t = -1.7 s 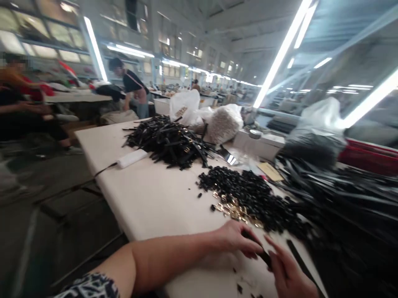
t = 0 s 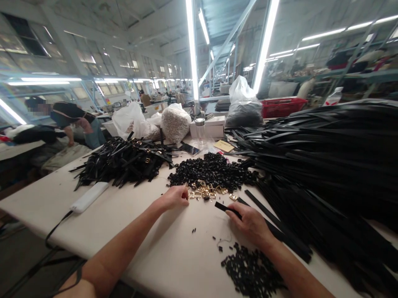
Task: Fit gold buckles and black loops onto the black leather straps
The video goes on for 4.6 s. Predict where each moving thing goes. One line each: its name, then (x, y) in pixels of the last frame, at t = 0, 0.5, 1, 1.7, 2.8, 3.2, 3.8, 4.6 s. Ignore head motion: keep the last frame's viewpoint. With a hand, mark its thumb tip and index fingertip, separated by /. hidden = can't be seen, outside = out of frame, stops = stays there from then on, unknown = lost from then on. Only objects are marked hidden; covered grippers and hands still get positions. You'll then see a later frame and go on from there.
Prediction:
small black loop: (186, 195) (211, 195) (214, 201) (218, 205) (223, 208) (223, 207) (227, 208) (224, 207)
left hand: (186, 203)/(188, 201) (213, 198)/(211, 194) (219, 200)/(216, 199) (218, 201)/(218, 201) (225, 207)/(222, 205) (223, 205)/(222, 203) (227, 209)/(223, 207) (220, 203)/(217, 201)

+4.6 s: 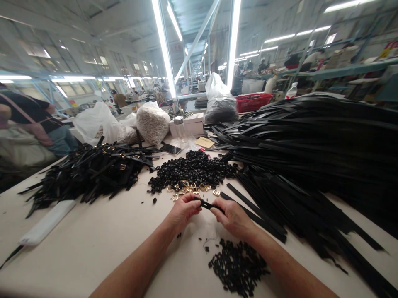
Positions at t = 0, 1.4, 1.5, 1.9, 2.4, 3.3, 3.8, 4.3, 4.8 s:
gold buckle: hidden hidden hidden hidden (181, 197) (204, 198) (206, 198) (206, 200) (208, 206)
left hand: (202, 202)/(199, 200) (179, 198)/(178, 199) (174, 197)/(174, 195) (175, 199)/(178, 196) (179, 202)/(179, 201) (206, 192)/(201, 195) (205, 193)/(206, 192) (206, 196)/(203, 192) (211, 201)/(205, 201)

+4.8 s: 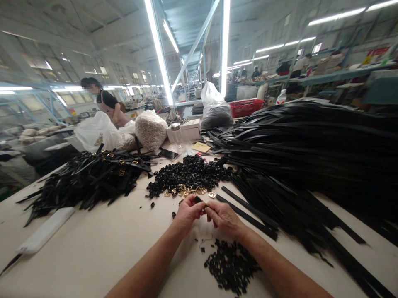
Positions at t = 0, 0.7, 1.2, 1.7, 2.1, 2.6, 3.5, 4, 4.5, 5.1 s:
black leather strap: (201, 204) (205, 205) (202, 202) (205, 202) (208, 199) (208, 210) (207, 195) (208, 182) (205, 189) (202, 186)
gold buckle: (204, 208) (202, 205) (205, 203) (206, 203) (210, 197) (204, 210) (205, 202) (209, 201) hidden hidden
left hand: (206, 202)/(201, 203) (203, 200)/(200, 202) (206, 203)/(203, 202) (206, 203)/(203, 202) (200, 198)/(205, 203) (205, 211)/(204, 205) (204, 203)/(202, 203) (213, 208)/(213, 211) (176, 188)/(175, 190) (186, 204)/(190, 203)
right hand: (205, 208)/(205, 217) (208, 209)/(208, 216) (208, 205)/(211, 215) (206, 205)/(208, 213) (210, 200)/(214, 211) (207, 210)/(213, 219) (204, 208)/(200, 200) (208, 199)/(204, 202) (206, 201)/(208, 208) (206, 202)/(208, 209)

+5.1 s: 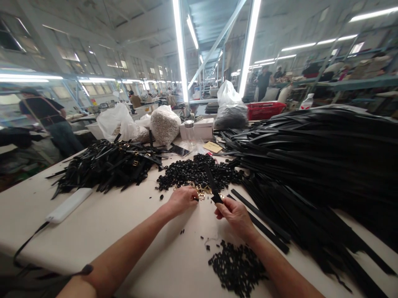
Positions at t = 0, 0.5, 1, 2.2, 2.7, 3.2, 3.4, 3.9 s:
black leather strap: (213, 186) (214, 189) (211, 191) (209, 204) (210, 199) (210, 195) (210, 194) (210, 192)
small black loop: hidden (200, 198) (208, 199) (211, 217) (214, 210) (216, 209) (216, 210) (215, 206)
left hand: (194, 201)/(198, 201) (201, 201)/(199, 200) (207, 199)/(205, 202) (209, 219)/(211, 216) (213, 212)/(212, 208) (214, 212)/(216, 210) stops
right hand: (216, 203)/(217, 210) (215, 204)/(217, 212) (214, 205)/(215, 214) (213, 219)/(217, 228) (214, 214)/(215, 222) (214, 213)/(211, 214) (215, 216)/(208, 211) (212, 208)/(210, 212)

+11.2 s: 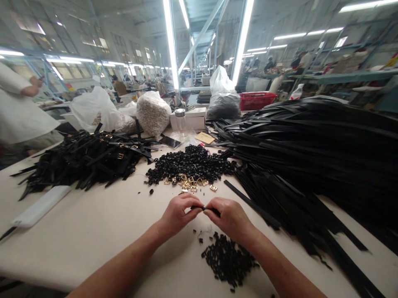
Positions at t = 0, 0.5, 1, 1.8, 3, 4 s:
black leather strap: (207, 209) (208, 208) (208, 207) (204, 206) (201, 205) outside

